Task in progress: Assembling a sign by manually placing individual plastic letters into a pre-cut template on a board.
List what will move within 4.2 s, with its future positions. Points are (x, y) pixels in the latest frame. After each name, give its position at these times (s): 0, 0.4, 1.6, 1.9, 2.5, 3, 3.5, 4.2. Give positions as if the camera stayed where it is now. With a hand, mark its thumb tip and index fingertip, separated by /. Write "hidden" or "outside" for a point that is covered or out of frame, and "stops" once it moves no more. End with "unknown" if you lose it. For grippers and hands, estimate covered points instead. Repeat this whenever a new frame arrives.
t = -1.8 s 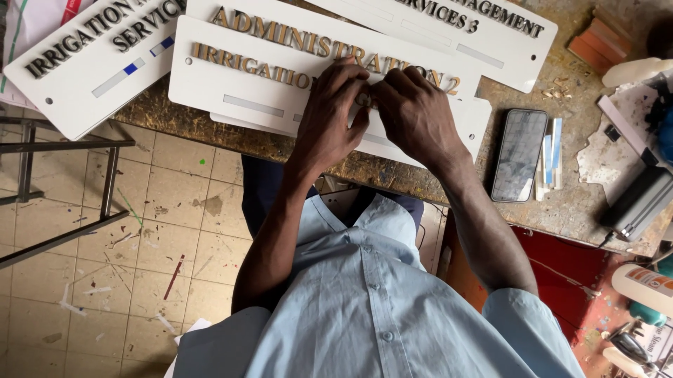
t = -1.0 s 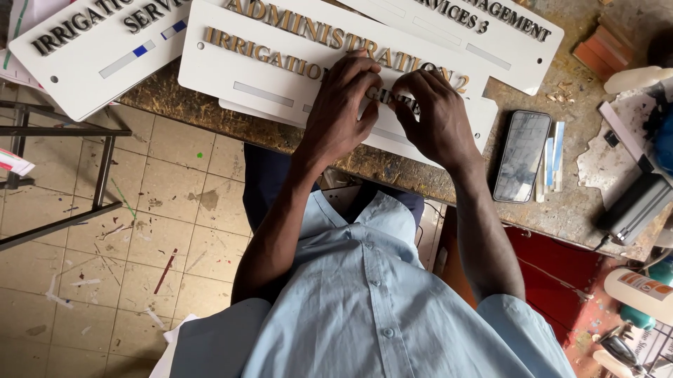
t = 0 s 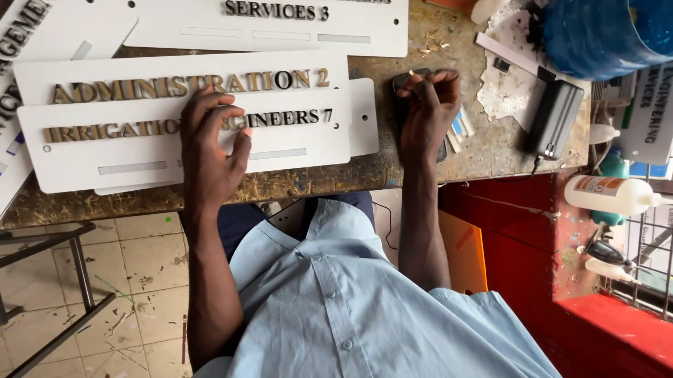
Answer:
left hand: (243, 131)/(241, 119) (244, 131)/(242, 120) (238, 135)/(212, 97) (236, 133)/(211, 95) (234, 132)/(209, 93) (233, 133)/(209, 95) (235, 134)/(211, 96) (230, 135)/(226, 110)
right hand: (415, 79)/(427, 81) (433, 58)/(433, 42) (244, 114)/(241, 112) (241, 113)/(247, 109) (253, 103)/(249, 108) (245, 105)/(243, 108) (239, 108)/(243, 105) (252, 105)/(255, 106)

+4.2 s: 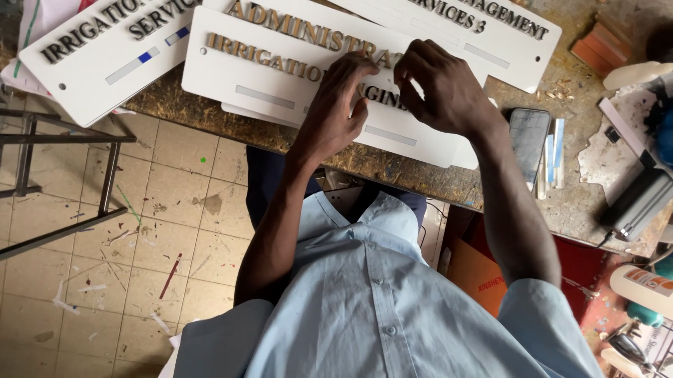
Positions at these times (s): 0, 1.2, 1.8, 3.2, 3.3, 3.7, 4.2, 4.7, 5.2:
white "IRRIGATION ENGINEERS 7" sign: (322, 87) (336, 89) (317, 87) (323, 86) (323, 86) (328, 86) (325, 85) stops
left hand: (363, 100)/(378, 75) (362, 88)/(374, 76) (358, 96)/(356, 82) stops
right hand: (400, 81)/(402, 82) (469, 90)/(462, 90) (366, 85)/(366, 81) (368, 85)/(368, 88) (373, 87)/(367, 88) (372, 88)/(366, 88) (377, 85)/(372, 81) (371, 93)/(366, 86) (366, 86)/(363, 86)

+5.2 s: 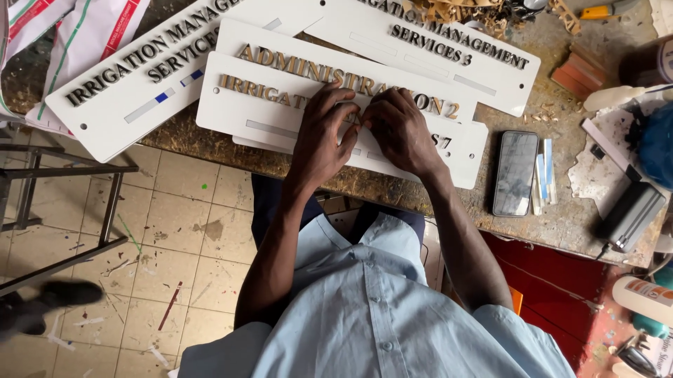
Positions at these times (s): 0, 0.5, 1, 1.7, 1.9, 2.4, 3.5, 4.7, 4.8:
white "IRRIGATION ENGINEERS 7" sign: (327, 118) (328, 118) (328, 117) (344, 123) (344, 119) (331, 116) stops
left hand: (357, 128)/(358, 114) (357, 129)/(357, 113) (352, 129)/(357, 112) (362, 126)/(368, 110) (362, 122)/(369, 104) (346, 125)/(353, 98) (344, 126)/(344, 85) stops
right hand: (368, 118)/(365, 118) (367, 117)/(369, 116) (376, 113)/(376, 112) (529, 117)/(555, 106) (515, 105)/(549, 87) (356, 112)/(350, 110) stops

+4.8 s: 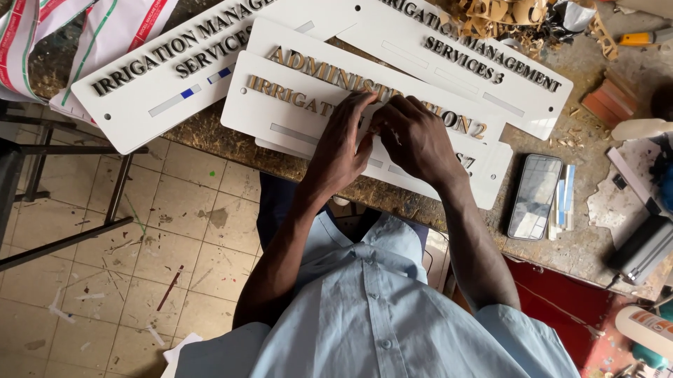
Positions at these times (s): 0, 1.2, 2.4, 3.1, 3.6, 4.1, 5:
white "IRRIGATION ENGINEERS 7" sign: (353, 126) (372, 133) (349, 126) stops
left hand: (368, 136)/(376, 95) (381, 134)/(398, 117) (340, 121)/(343, 101) (342, 123)/(342, 109) (341, 122)/(342, 105) (341, 121)/(342, 104) (344, 124)/(345, 110)
right hand: (385, 126)/(379, 124) (508, 138)/(500, 133) (355, 108)/(346, 108) (351, 112)/(346, 115) (351, 111)/(346, 116) stops

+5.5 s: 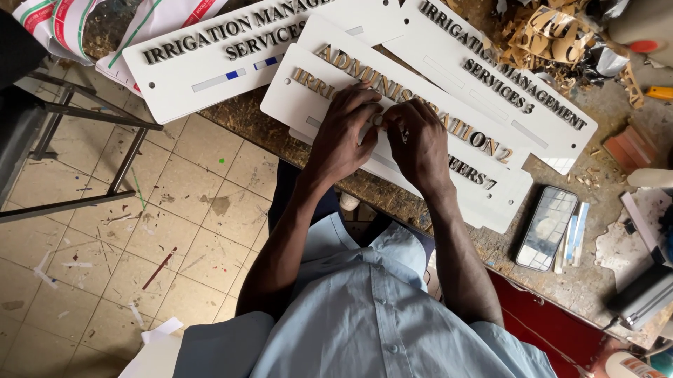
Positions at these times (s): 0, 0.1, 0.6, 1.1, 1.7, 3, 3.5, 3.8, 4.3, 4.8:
white "IRRIGATION ENGINEERS 7" sign: (382, 134) (382, 135) (380, 135) (381, 134) (383, 133) (382, 135) (384, 132) (388, 129) (398, 136) (389, 134)
left hand: (377, 128)/(381, 114) (377, 129)/(381, 113) (377, 128)/(380, 115) (378, 128)/(380, 120) (377, 126)/(380, 117) (376, 128)/(382, 110) (373, 128)/(382, 113) (378, 130)/(386, 113) (388, 125)/(392, 115) (374, 125)/(385, 100)
right hand: (390, 119)/(386, 121) (391, 119)/(385, 120) (389, 120)/(383, 120) (389, 118)/(383, 120) (388, 119)/(384, 118) (388, 119)/(385, 119) (410, 120)/(410, 118) (477, 131)/(472, 129) (546, 156)/(562, 142) (430, 130)/(424, 126)

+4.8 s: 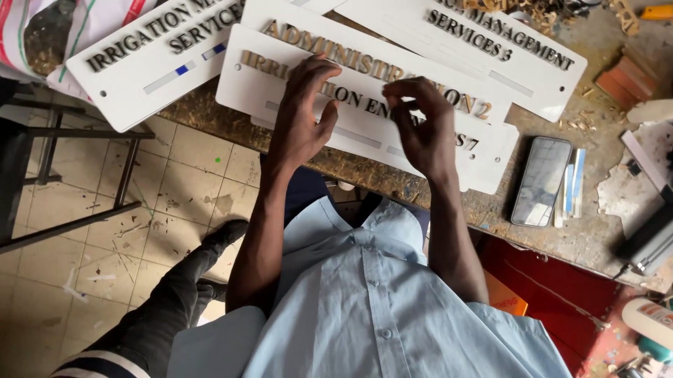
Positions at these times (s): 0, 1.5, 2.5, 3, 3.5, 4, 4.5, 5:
white "IRRIGATION ENGINEERS 7" sign: (351, 107) (358, 108) (345, 111) (353, 110) (344, 105) (348, 107) (376, 116) (378, 113)
left hand: (334, 100)/(339, 71) (329, 93)/(332, 71) (328, 93)/(330, 79) (326, 95)/(330, 75) (323, 96)/(325, 69) (328, 98)/(328, 66) (349, 101)/(343, 65) (346, 103)/(344, 89)
right hand: (390, 97)/(383, 93) (337, 82)/(336, 85) (336, 91)/(338, 91) (338, 90)/(332, 76) (358, 80)/(356, 75) (336, 83)/(333, 79) (345, 91)/(346, 91) (344, 93)/(341, 93)

